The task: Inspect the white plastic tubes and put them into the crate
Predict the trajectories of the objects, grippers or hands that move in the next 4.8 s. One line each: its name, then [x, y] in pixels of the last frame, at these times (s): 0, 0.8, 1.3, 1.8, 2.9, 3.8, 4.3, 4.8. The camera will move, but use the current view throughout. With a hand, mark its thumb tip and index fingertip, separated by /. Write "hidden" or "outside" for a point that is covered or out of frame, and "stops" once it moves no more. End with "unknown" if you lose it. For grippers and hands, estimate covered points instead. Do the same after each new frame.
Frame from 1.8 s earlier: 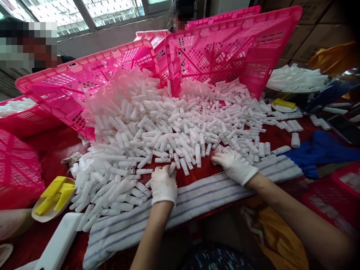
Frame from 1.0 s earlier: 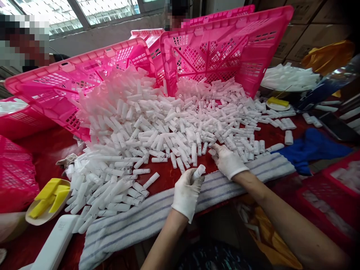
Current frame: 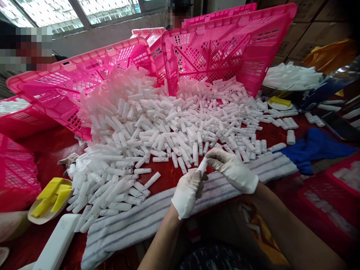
white plastic tube: [202, 167] [202, 172] [201, 169] [252, 193] hidden hidden hidden hidden
white plastic tube: [195, 153] [195, 153] [195, 153] [195, 153] [207, 173] [221, 174] [221, 187] [261, 208]
left hand: [200, 170]/[204, 180] [199, 172]/[209, 186] [203, 174]/[201, 174] [206, 175]/[205, 165] [209, 172]/[210, 180] [216, 175]/[219, 187] [213, 179]/[223, 200] [183, 166]/[187, 161]
right hand: [205, 160]/[206, 159] [204, 161]/[206, 164] [205, 157]/[208, 162] [241, 178]/[246, 174] [211, 154]/[207, 158] [230, 170]/[230, 167] [230, 177]/[228, 178] [252, 168]/[255, 168]

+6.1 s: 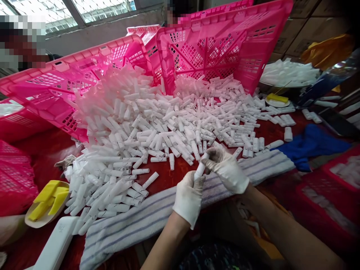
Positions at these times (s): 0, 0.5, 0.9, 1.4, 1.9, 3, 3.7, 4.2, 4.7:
white plastic tube: [200, 169] [232, 196] hidden hidden hidden hidden hidden hidden hidden
white plastic tube: [172, 162] [172, 162] [178, 162] [207, 172] [202, 167] [209, 176] hidden hidden hidden
white plastic tube: [150, 180] [150, 180] [150, 180] [150, 180] [150, 180] [150, 180] [160, 169] [191, 169] [199, 175]
white plastic tube cap: hidden hidden hidden hidden hidden hidden [231, 144] [208, 153] hidden
left hand: [203, 174]/[203, 181] [201, 176]/[204, 178] [180, 162]/[180, 159] [211, 181]/[209, 170] [204, 176]/[207, 180] [214, 177]/[220, 188] [165, 167]/[168, 163] [194, 166]/[192, 162] [203, 173]/[205, 177]
right hand: [202, 158]/[206, 157] [225, 177]/[226, 176] unknown

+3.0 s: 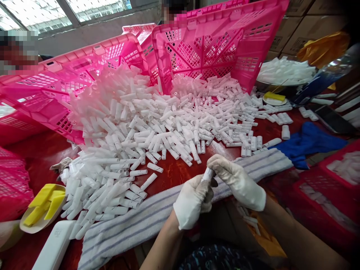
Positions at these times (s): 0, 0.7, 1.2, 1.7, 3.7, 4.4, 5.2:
white plastic tube: [148, 182] [158, 169] [189, 170] [197, 176] hidden hidden hidden
white plastic tube: hidden hidden hidden hidden [184, 170] [193, 175] [201, 172]
white plastic tube cap: hidden [230, 143] [206, 153] hidden hidden hidden hidden
left hand: [213, 178]/[219, 188] [164, 167]/[167, 163] [193, 167]/[191, 162] [202, 173]/[203, 178] [189, 171]/[187, 166] [195, 172]/[189, 168] [199, 173]/[201, 177]
right hand: [210, 169]/[207, 171] [232, 145]/[227, 145] [203, 154]/[209, 148] [201, 159]/[199, 160] unknown

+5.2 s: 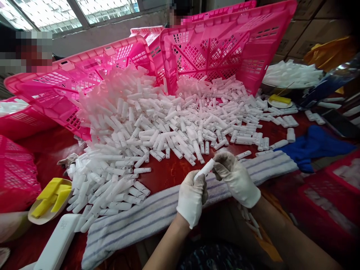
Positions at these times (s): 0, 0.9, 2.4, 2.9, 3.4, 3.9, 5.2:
white plastic tube: [205, 170] [259, 207] hidden hidden hidden hidden hidden
white plastic tube: hidden [195, 151] [197, 151] [194, 151] [248, 190] hidden hidden
white plastic tube: hidden hidden hidden hidden [191, 164] [192, 163] [206, 164]
left hand: [203, 172]/[204, 176] [194, 155]/[200, 152] [192, 158]/[191, 152] [190, 159]/[189, 150] [191, 168]/[187, 159] [193, 165]/[191, 161] [204, 169]/[207, 174]

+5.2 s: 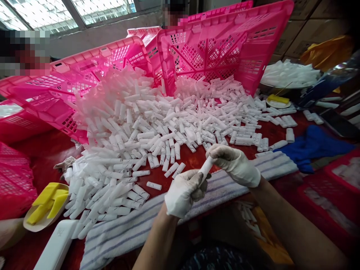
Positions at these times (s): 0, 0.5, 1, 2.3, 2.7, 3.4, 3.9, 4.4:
white plastic tube: [206, 168] [251, 197] hidden hidden hidden hidden hidden hidden
white plastic tube: [171, 170] [172, 170] [179, 174] [199, 170] [214, 180] hidden hidden hidden
white plastic tube: hidden hidden hidden hidden [182, 172] [183, 164] [203, 157] [207, 168]
left hand: [204, 173]/[208, 177] [182, 184]/[175, 176] [182, 172]/[181, 163] [201, 172]/[200, 169] [207, 178]/[209, 179] [182, 168]/[186, 160] [205, 164]/[205, 154] [209, 171]/[205, 167]
right hand: [211, 161]/[212, 159] [233, 169]/[236, 168] unknown

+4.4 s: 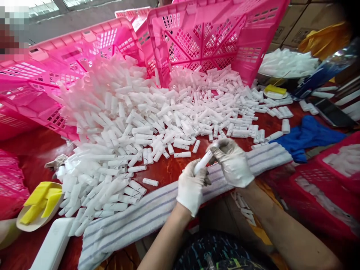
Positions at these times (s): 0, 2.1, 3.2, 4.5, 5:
white plastic tube: hidden [172, 149] [194, 162] hidden hidden
white plastic tube: hidden hidden hidden [173, 155] [200, 159]
white plastic tube cap: hidden hidden hidden [229, 141] [208, 144]
left hand: [205, 165]/[201, 161] [185, 158]/[188, 152] [193, 163]/[187, 163] [171, 157]/[171, 153] [198, 162]/[198, 158]

